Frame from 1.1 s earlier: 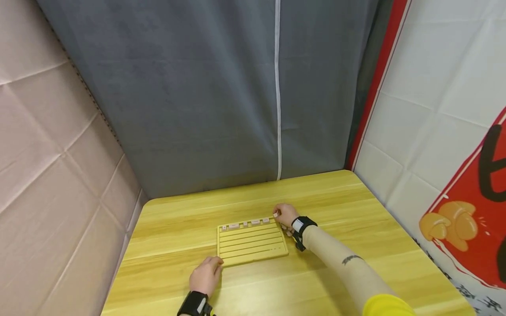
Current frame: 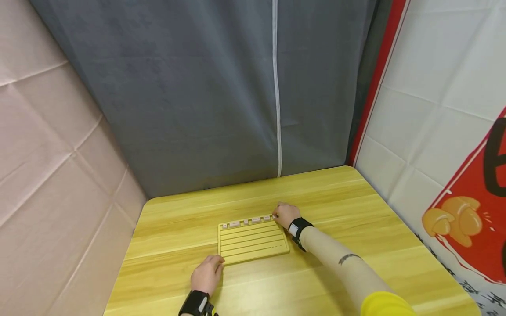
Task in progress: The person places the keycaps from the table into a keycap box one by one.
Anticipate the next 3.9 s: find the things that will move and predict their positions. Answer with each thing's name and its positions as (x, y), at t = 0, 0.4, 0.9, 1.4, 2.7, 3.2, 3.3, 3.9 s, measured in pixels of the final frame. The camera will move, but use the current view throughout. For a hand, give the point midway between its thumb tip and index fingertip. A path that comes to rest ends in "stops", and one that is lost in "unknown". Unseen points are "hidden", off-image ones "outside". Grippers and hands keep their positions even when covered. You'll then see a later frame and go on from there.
wide pink keycap: hidden hidden (301, 232) (301, 232) (301, 232) (300, 231) (300, 230) (281, 223)
right hand: (273, 219) (272, 218) (288, 211) (305, 225) (301, 234) (300, 235) (300, 235) (280, 225)

